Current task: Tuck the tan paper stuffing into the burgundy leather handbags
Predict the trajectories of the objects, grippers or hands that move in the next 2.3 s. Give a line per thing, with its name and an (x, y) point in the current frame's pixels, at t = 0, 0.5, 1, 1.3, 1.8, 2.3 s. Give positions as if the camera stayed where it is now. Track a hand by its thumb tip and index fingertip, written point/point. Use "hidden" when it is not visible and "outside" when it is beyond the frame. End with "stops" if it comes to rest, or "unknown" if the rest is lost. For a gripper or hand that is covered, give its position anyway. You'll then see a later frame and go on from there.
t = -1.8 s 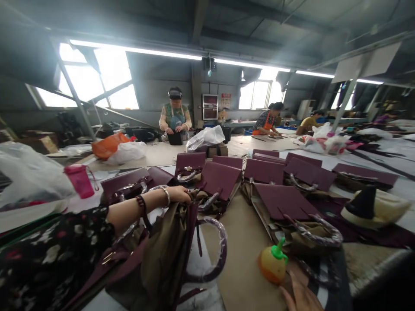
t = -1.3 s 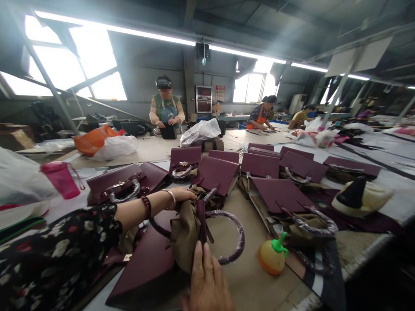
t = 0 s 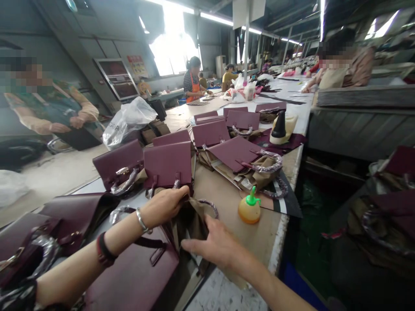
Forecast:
burgundy handbag with tan lining: (152, 263) (155, 271) (176, 270) (174, 267) (182, 260) (182, 256)
left hand: (179, 200)/(186, 199) (185, 246)/(197, 198) (206, 230)/(201, 224) (206, 227)/(201, 228) (207, 252)/(205, 240) (208, 229)/(201, 230)
right hand: (183, 241)/(193, 222) (192, 228)/(180, 213) (207, 250)/(208, 232) (204, 251)/(206, 241) (215, 234)/(205, 231) (213, 251)/(210, 246)

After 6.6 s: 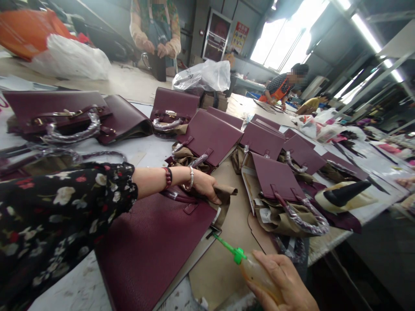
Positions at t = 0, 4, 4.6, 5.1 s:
burgundy handbag with tan lining: (165, 238) (193, 215) (195, 223) (196, 239)
glue bottle with green nozzle: (258, 276) hidden (246, 286) (244, 292)
left hand: (220, 206)/(214, 205) (222, 180)/(227, 180) (211, 193)/(224, 192) (213, 224)/(213, 226)

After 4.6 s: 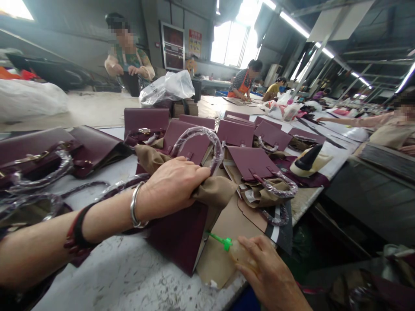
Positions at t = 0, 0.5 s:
burgundy handbag with tan lining: (182, 216) (180, 225)
left hand: (189, 189)/(200, 185) (190, 210)/(194, 212)
right hand: (245, 262)/(239, 241) (244, 270)/(236, 247)

